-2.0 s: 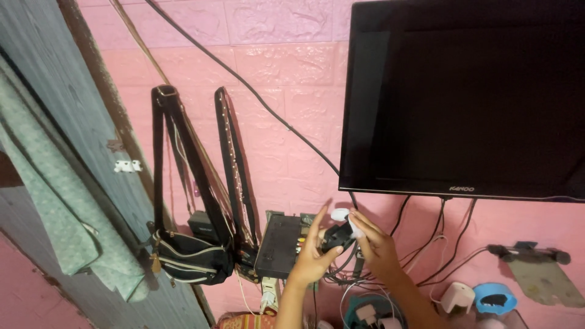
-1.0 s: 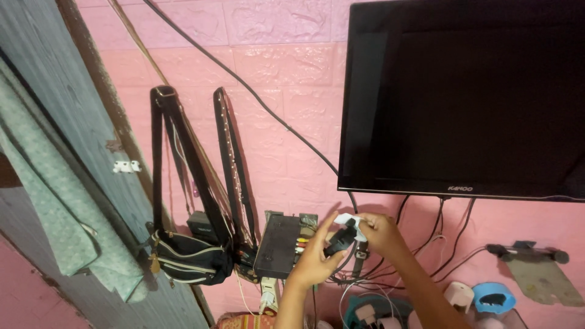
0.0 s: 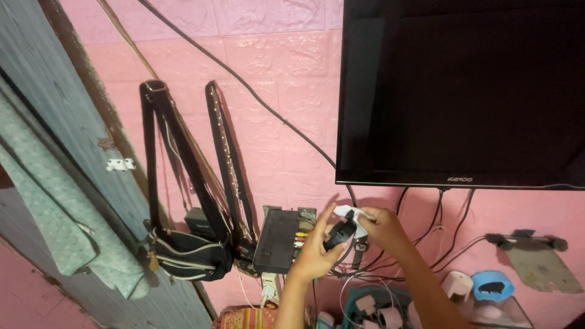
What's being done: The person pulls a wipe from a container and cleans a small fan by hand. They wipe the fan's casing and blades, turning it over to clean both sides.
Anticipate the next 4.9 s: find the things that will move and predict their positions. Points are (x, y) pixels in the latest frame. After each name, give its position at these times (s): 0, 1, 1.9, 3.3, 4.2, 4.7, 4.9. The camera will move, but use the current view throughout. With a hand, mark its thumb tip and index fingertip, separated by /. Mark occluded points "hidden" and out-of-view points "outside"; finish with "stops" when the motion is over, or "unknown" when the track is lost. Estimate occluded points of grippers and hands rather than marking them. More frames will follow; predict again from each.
small black cooling fan: (340, 232) (337, 232) (337, 231) (319, 226) (322, 228) (322, 226) (314, 227)
white wipe: (353, 217) (349, 218) (353, 214) (340, 226) (343, 222) (336, 219) (341, 233)
left hand: (347, 247)/(334, 204) (343, 246)/(331, 204) (343, 245)/(325, 203) (315, 217)/(312, 204) (325, 223)/(318, 215) (322, 220)/(316, 214) (314, 216)/(307, 212)
right hand: (357, 217)/(354, 215) (352, 219)/(347, 212) (360, 214)/(350, 213) (335, 225)/(330, 212) (347, 220)/(340, 208) (344, 226)/(335, 219) (346, 238)/(338, 230)

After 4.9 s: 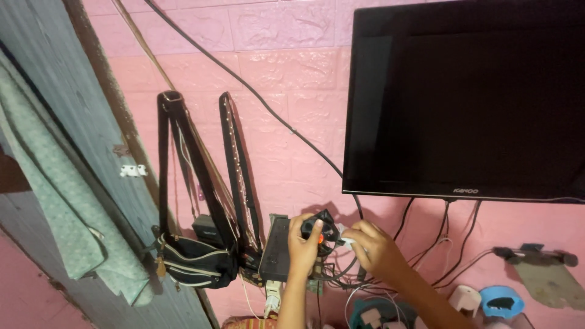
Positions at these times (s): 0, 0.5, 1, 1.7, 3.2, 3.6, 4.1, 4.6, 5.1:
small black cooling fan: (321, 233) (322, 234) (319, 229) (319, 226) (317, 225) (313, 225) (313, 224) (319, 219) (319, 217)
white wipe: (347, 239) (349, 244) (341, 242) (346, 236) (337, 247) (335, 249) (345, 236) (331, 225) (323, 221)
left hand: (320, 221)/(314, 217) (323, 222)/(316, 218) (309, 217)/(310, 215) (310, 218)/(304, 215) (300, 218)/(302, 214) (296, 219)/(301, 216) (298, 220)/(302, 217) (313, 223)/(310, 215) (315, 224)/(312, 213)
right hand: (352, 243)/(345, 236) (351, 246)/(345, 241) (338, 253)/(339, 239) (340, 230)/(342, 230) (333, 242)/(335, 244) (330, 246)/(333, 239) (339, 229)/(344, 228) (328, 227)/(332, 219) (325, 235)/(325, 207)

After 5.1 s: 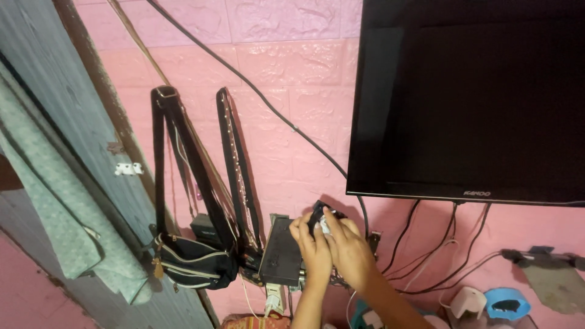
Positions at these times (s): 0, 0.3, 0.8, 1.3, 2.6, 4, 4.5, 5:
white wipe: (325, 223) (331, 215) (331, 229) (350, 228) (322, 222) (326, 239) (343, 238) (336, 243)
right hand: (327, 237)/(327, 209) (334, 238)/(321, 209) (342, 240)/(335, 224) (349, 235)/(350, 223) (328, 247)/(318, 230) (342, 258)/(331, 244) (345, 245)/(340, 226) (333, 254)/(327, 243)

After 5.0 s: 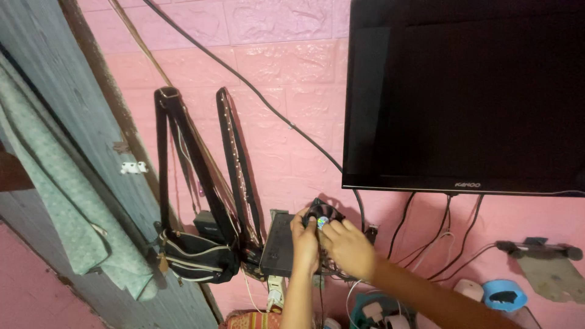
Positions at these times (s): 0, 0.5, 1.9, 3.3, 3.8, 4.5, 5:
small black cooling fan: (323, 218) (324, 220) (331, 221) (328, 225) (325, 224) (333, 236) (337, 229)
white wipe: (334, 238) (327, 243) (347, 220) (349, 222) (340, 217) (342, 230) (358, 230)
left hand: (313, 217)/(312, 209) (316, 220)/(316, 211) (323, 218)/(321, 207) (328, 225)/(322, 214) (333, 228)/(310, 203) (343, 240)/(320, 201) (346, 242)/(320, 197)
right hand: (332, 249)/(326, 238) (333, 244)/(324, 236) (352, 227)/(347, 213) (345, 217)/(340, 211) (343, 227)/(340, 218) (337, 230)/(330, 221) (344, 219)/(341, 212)

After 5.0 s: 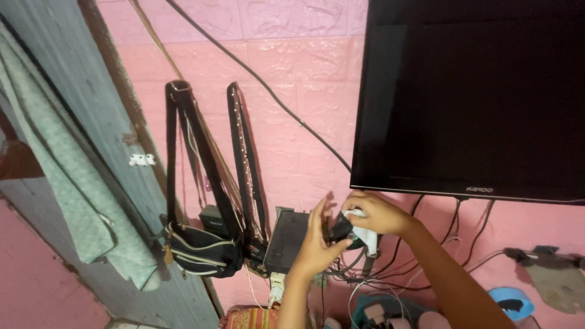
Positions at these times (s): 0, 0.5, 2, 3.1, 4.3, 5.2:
small black cooling fan: (342, 229) (342, 234) (321, 229) stops
white wipe: (364, 230) (355, 224) (322, 244) (324, 251) (343, 249) (358, 246)
left hand: (351, 243)/(325, 197) (334, 236)/(332, 222) (301, 227)/(311, 224) (299, 223)/(308, 217) (298, 218)/(318, 217) (299, 218)/(314, 215)
right hand: (350, 219)/(347, 212) (340, 206)/(338, 202) (329, 253)/(324, 242) (321, 251)/(319, 246) (342, 239)/(340, 231) (362, 232)/(360, 227)

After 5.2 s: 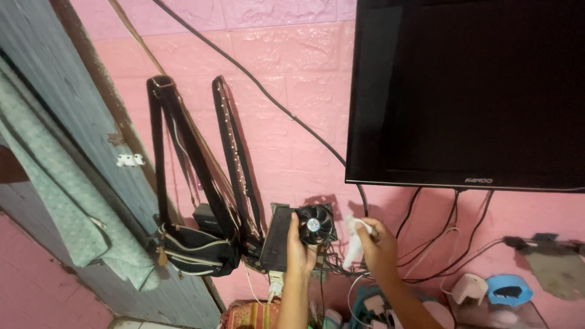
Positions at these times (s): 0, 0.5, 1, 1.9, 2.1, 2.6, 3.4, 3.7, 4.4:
small black cooling fan: (316, 224) (323, 228) (329, 236) (326, 227) (325, 228) (332, 233) (327, 239) (322, 238) (317, 242)
white wipe: (355, 240) (348, 226) (338, 227) (354, 225) (353, 230) (352, 235) (362, 220) (338, 226) (322, 229)
left hand: (294, 215)/(309, 210) (310, 218)/(312, 205) (334, 236)/(325, 214) (333, 231)/(307, 208) (338, 231)/(314, 211) (351, 245)/(321, 213) (338, 255)/(321, 215) (315, 252)/(311, 215) (309, 254)/(310, 217)
right hand: (358, 226)/(356, 221) (346, 214)/(344, 210) (342, 229)/(330, 219) (347, 224)/(341, 218) (347, 227)/(343, 223) (357, 239)/(349, 234) (364, 207)/(359, 200) (351, 230)/(335, 216) (328, 231)/(320, 223)

